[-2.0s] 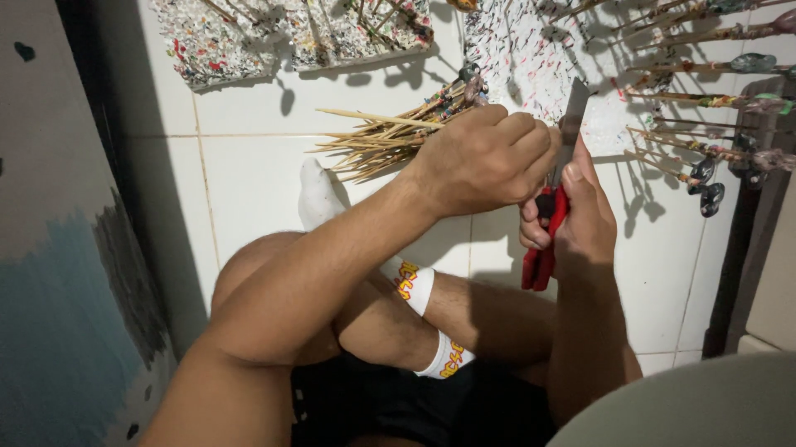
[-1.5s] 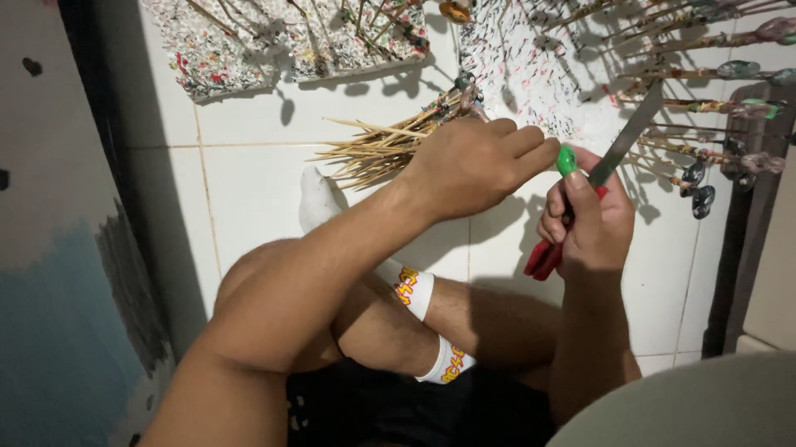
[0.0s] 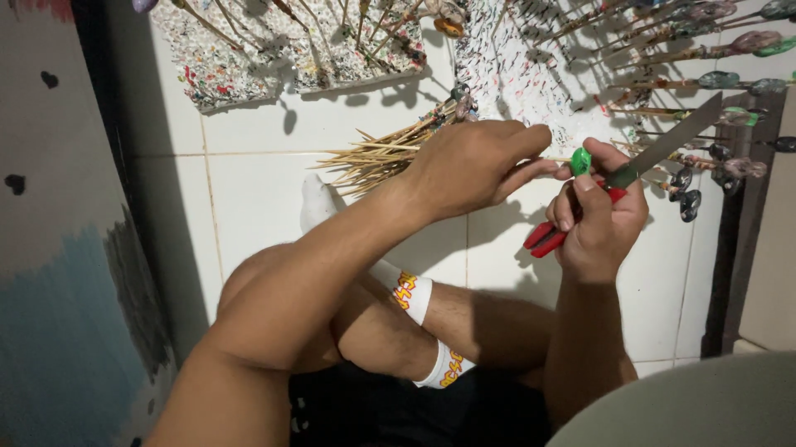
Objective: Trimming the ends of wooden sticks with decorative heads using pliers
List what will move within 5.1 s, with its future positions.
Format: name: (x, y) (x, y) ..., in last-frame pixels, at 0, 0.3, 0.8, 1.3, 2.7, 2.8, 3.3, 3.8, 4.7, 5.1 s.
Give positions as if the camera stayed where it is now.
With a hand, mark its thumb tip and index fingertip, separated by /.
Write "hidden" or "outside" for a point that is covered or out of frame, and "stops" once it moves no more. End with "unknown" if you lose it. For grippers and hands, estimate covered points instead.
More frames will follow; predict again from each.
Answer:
red utility knife: (614, 184) (621, 180) (634, 174) (631, 160) (717, 151) (723, 155) (781, 199) (607, 180) (554, 195) (555, 196)
wooden stick with bright green head: (580, 161) (585, 156) (598, 147) (503, 111) (489, 110) stops
wooden stick with mauve-brown head: hidden hidden hidden hidden hidden hidden (746, 151) (585, 132) (569, 98) (573, 106)
left hand: (545, 167)/(532, 156) (541, 169)/(542, 143) (525, 140)/(527, 128) (447, 102)/(451, 93) (488, 117)/(495, 93) (495, 110)/(500, 88) (574, 143)/(583, 104) (560, 143)/(567, 130) (535, 110)/(531, 111) (533, 115)/(529, 130)
right hand: (583, 178)/(593, 147) (590, 173)/(599, 138) (603, 167)/(614, 129) (602, 157)/(616, 121) (690, 131)/(743, 105) (706, 132)/(753, 104) (752, 172)/(777, 156) (636, 173)/(603, 135) (564, 193)/(583, 136) (565, 192)/(588, 134)

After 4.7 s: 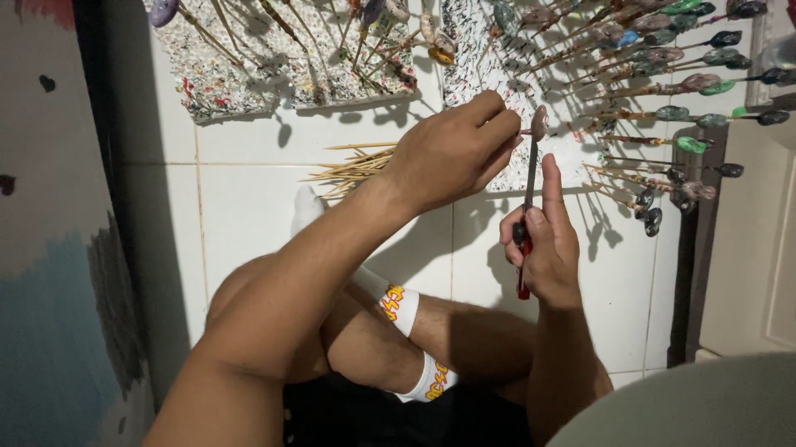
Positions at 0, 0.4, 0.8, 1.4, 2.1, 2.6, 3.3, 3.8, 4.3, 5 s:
red utility knife: (527, 211) (529, 212) (533, 213) (531, 203) (523, 201) (523, 200) (564, 198) (561, 195) (566, 194) (571, 195)
wooden stick with mauve-brown head: (539, 124) (543, 131) (546, 143) (537, 169) (542, 153) (534, 130) (542, 183) (541, 183) (544, 184) (552, 179)
left hand: (510, 134)/(507, 134) (508, 138)/(505, 151) (517, 151)/(517, 162) (525, 161)/(508, 171) (508, 147)/(498, 157) (513, 144)/(486, 152) (517, 188)/(528, 184) (527, 202)/(524, 191) (527, 202)/(522, 190) (549, 190)/(542, 178)
right hand: (536, 209)/(551, 159) (537, 208)/(555, 157) (544, 201)/(562, 151) (546, 189)/(570, 144) (534, 191)/(560, 147) (533, 193)/(557, 148) (548, 188)/(547, 164) (546, 189)/(536, 181) (553, 188)/(541, 179) (549, 186)/(545, 177)

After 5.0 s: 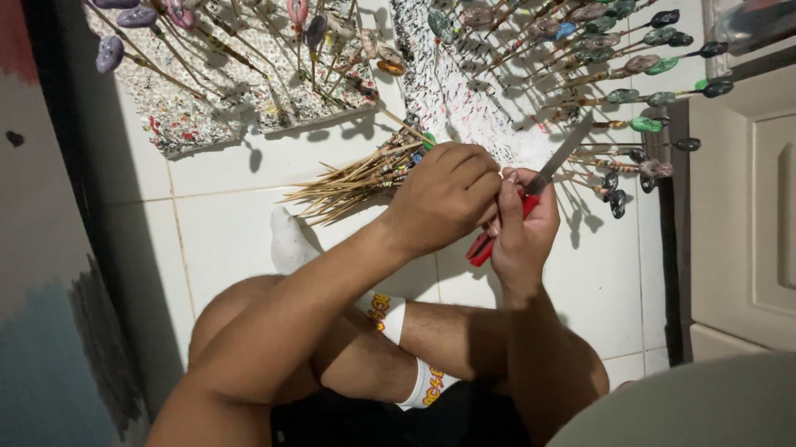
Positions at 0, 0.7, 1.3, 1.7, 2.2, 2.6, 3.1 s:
red utility knife: (531, 190) (551, 193) (556, 189) (558, 183) (558, 176) (566, 174) (573, 173)
wooden stick with mauve-brown head: (509, 178) (521, 184) (529, 183) (534, 174) (463, 89) (423, 168) (428, 166)
left hand: (505, 189)/(498, 178) (499, 182)/(499, 174) (496, 203)/(488, 192) (485, 179)/(503, 166) (433, 112)/(427, 109) (400, 160)/(402, 147) (412, 164)/(399, 139)
right hand: (509, 184)/(505, 175) (535, 186)/(527, 174) (543, 180)/(539, 161) (550, 174)/(545, 154) (544, 170)/(539, 148) (555, 164)/(552, 148) (545, 166)/(554, 144)

